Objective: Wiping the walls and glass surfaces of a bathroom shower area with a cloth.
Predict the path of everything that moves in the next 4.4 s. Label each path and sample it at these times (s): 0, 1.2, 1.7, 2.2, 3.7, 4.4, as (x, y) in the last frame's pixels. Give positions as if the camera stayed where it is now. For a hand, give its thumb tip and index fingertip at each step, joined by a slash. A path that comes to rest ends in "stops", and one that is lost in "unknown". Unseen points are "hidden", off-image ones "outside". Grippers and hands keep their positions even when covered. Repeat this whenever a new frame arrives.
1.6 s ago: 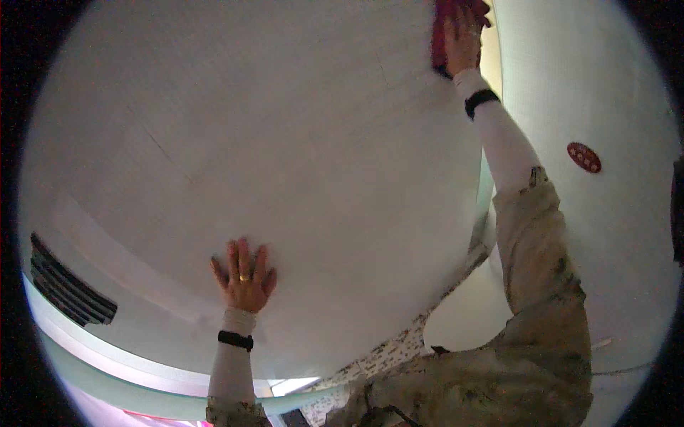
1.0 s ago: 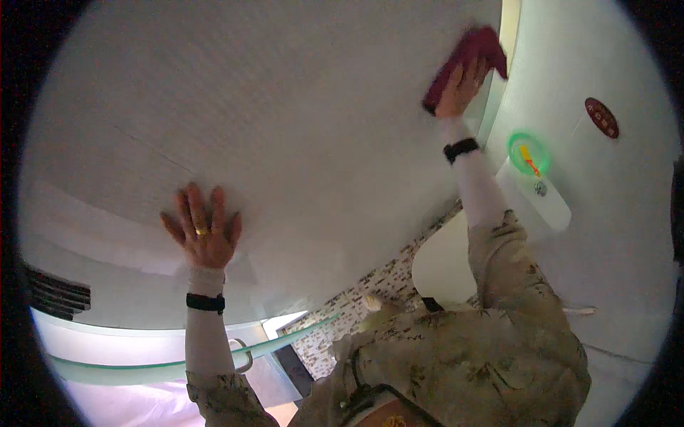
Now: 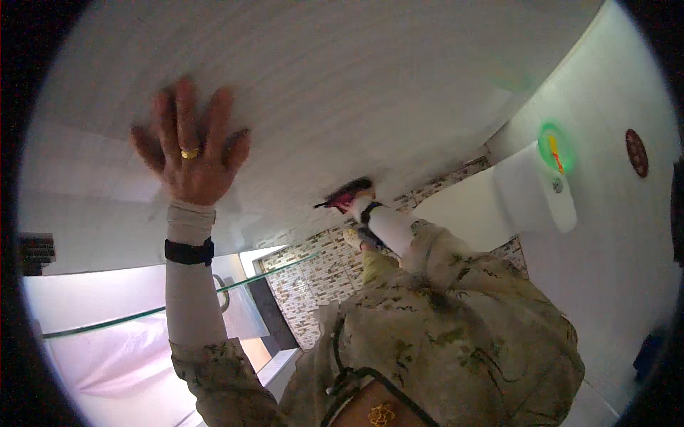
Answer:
burgundy cleaning cloth with black trim: (346, 195) (348, 158) (312, 138) (249, 101) (312, 129) (181, 94)
left hand: (246, 128)/(227, 88) (252, 128)/(238, 88) (378, 234)/(369, 207) (311, 142)/(290, 100) (306, 153)/(297, 128) (247, 113)/(189, 96)
right hand: (341, 204)/(351, 196) (347, 172)/(335, 148) (280, 153)/(241, 122) (260, 88)/(232, 77) unknown

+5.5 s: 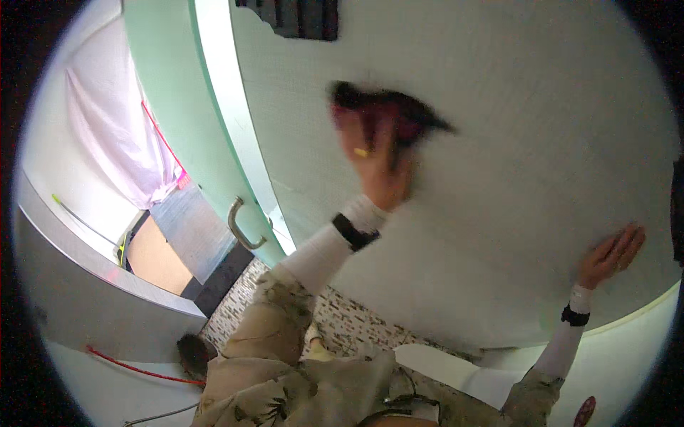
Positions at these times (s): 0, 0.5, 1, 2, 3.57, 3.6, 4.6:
burgundy cleaning cloth with black trim: (387, 114) (427, 89) (246, 39) (397, 56) (407, 186) (391, 176) (351, 269)
left hand: (404, 149)/(392, 116) (425, 123)/(436, 94) (245, 30)/(233, 25) (438, 97)/(446, 63) (438, 229)/(443, 195) (423, 215)/(419, 177) (328, 252)/(336, 251)

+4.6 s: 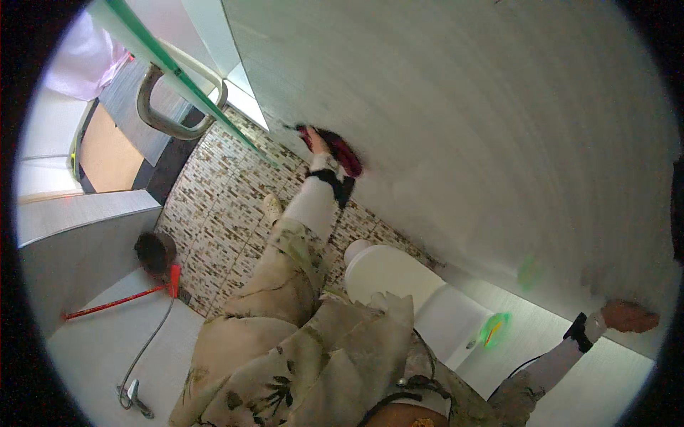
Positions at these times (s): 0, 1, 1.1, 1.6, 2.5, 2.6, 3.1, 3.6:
burgundy cleaning cloth with black trim: (333, 149) (352, 150) (358, 160) (412, 172) (388, 26) outside (442, 125) hidden
left hand: (306, 124)/(315, 123) (344, 136)/(341, 134) (349, 145)/(350, 143) (391, 140)/(403, 137) (455, 72)/outside (466, 57)/outside (431, 151)/(463, 154) unknown
right hand: (644, 304)/(656, 307) (642, 303)/(655, 308) (643, 302)/(655, 307) (643, 300)/(655, 309) (641, 308)/(656, 308) (641, 309)/(656, 309) (643, 308)/(656, 306) (635, 285)/(646, 300)

